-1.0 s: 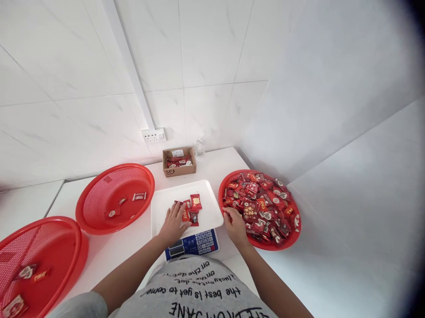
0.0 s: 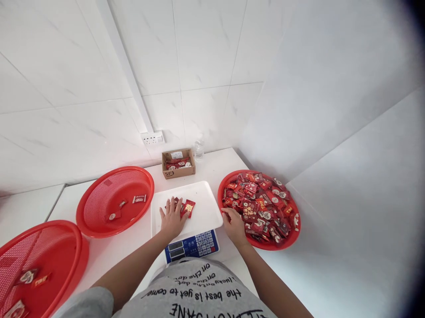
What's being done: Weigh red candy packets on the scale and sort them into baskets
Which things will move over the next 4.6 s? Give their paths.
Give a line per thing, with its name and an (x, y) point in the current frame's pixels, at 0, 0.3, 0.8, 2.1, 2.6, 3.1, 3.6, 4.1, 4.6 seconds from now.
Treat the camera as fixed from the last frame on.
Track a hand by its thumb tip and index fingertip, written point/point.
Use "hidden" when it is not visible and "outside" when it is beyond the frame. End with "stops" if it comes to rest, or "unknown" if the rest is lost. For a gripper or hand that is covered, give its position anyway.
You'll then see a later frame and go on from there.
red candy packet with yellow label: (189, 208) (191, 208) (191, 211) (188, 222) stops
left hand: (187, 212)/(182, 199) (192, 211)/(188, 199) (192, 213)/(189, 199) (186, 220)/(182, 200) (161, 221)/(156, 204) (134, 233)/(132, 221) (131, 229)/(132, 222) (132, 232)/(133, 224) (134, 232)/(135, 223)
right hand: (225, 214)/(221, 210) (225, 213)/(221, 210) (225, 213)/(220, 210) (223, 227)/(224, 216) stops

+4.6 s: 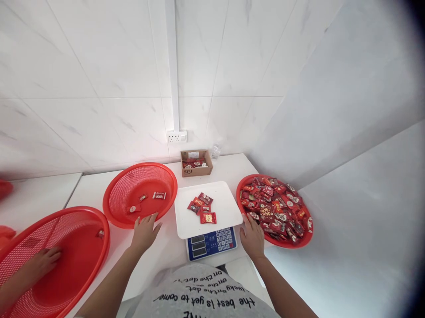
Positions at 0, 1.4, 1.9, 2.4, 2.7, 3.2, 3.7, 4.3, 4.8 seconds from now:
red plastic basket: (50, 263) (50, 263) (50, 263) (36, 261) (43, 223) (127, 192) (133, 191) stops
red plastic basket: (140, 194) (140, 194) (140, 194) (135, 209) (123, 247) (42, 275) (55, 260) stops
dark red candy packet: (193, 208) (193, 208) (193, 208) hidden hidden hidden hidden (195, 206) (172, 207)
left hand: (159, 222)/(159, 215) (159, 222)/(159, 215) (140, 215)/(131, 208) (104, 216)/(83, 211) (91, 226)/(93, 210) (101, 227)/(114, 210) (132, 222)/(138, 215) (194, 216)/(202, 209) (166, 199)/(166, 194)

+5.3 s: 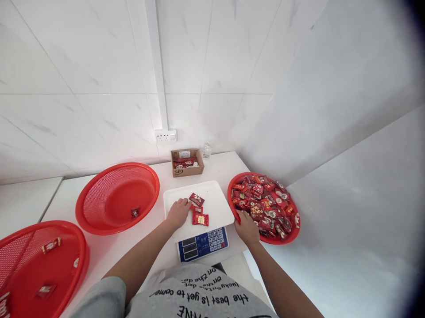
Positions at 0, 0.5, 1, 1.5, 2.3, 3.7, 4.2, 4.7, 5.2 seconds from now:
red plastic basket: (118, 198) (118, 198) (118, 198) (118, 198) (118, 198) (119, 200) (112, 192) (112, 195) (112, 195)
red and orange candy packet: (189, 205) (164, 205) (137, 205) stops
red candy packet with yellow label: (201, 219) (201, 219) (202, 220) (141, 203) (126, 198) stops
left hand: (186, 209)/(191, 206) (152, 198)/(154, 194) (200, 224)/(204, 219) (147, 202)/(147, 195) (157, 200)/(159, 195) (146, 215)/(149, 207) (126, 216)/(127, 210) (144, 215)/(140, 208) (194, 224)/(191, 213)
right hand: (238, 219)/(236, 210) (237, 219)/(236, 210) (238, 219)/(236, 210) (238, 219)/(236, 210) (238, 219)/(236, 211) (238, 219)/(236, 211) (238, 220)/(236, 211) (237, 220)/(235, 211) (238, 211)/(236, 198)

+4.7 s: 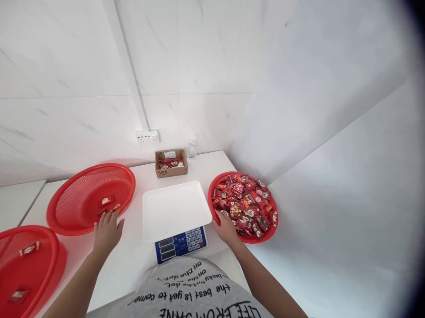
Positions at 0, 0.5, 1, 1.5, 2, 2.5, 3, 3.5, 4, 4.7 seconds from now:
bright red candy packet: hidden hidden hidden hidden (182, 205) (171, 204) (167, 209) (167, 209) hidden hidden
dark red candy packet: hidden hidden hidden hidden (188, 204) (187, 211) (187, 211) (172, 219) (163, 222) (163, 222)
red candy packet with gold pattern: hidden hidden hidden hidden hidden hidden hidden (203, 199) (169, 200) (169, 200)
left hand: (121, 217)/(119, 210) (170, 225)/(168, 214) (167, 228)/(167, 219) (153, 231)/(156, 222) (165, 229)/(170, 220) (179, 223)/(183, 208) (190, 228)/(197, 216) (177, 244)/(184, 228) (176, 225)/(179, 211) (171, 225)/(173, 212)
right hand: (215, 220)/(215, 210) (218, 210)/(217, 198) (219, 212)/(212, 205) (220, 201)/(216, 202) (194, 198)/(194, 196) (199, 211)/(197, 202) (226, 215)/(224, 203) (213, 201)/(213, 197) (223, 215)/(222, 208) (227, 218)/(225, 213)

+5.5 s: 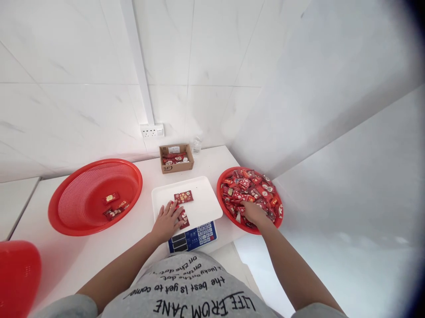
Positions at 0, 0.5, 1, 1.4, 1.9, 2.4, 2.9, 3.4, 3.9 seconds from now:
red candy packet with white emblem: hidden (217, 204) (190, 208) stops
red and orange candy packet: hidden hidden hidden hidden hidden hidden (230, 205) (208, 201) (195, 206)
right hand: (246, 210)/(239, 205) (225, 199)/(219, 192) (231, 208)/(228, 202) (229, 207)/(228, 203) (230, 206)/(230, 205) (229, 207)/(230, 201) (229, 203)/(229, 202) (208, 199)/(207, 199) (200, 205)/(199, 197)

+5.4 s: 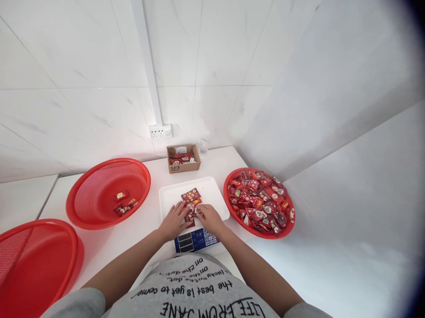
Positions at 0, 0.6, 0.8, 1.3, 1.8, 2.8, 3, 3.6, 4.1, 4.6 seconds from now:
left hand: (189, 222)/(190, 208) (182, 215)/(188, 208) (181, 213)/(190, 204) (193, 216)/(193, 199) (192, 216)/(191, 202) (185, 204)/(187, 201) (187, 207)/(188, 204) (191, 217)/(193, 204) stops

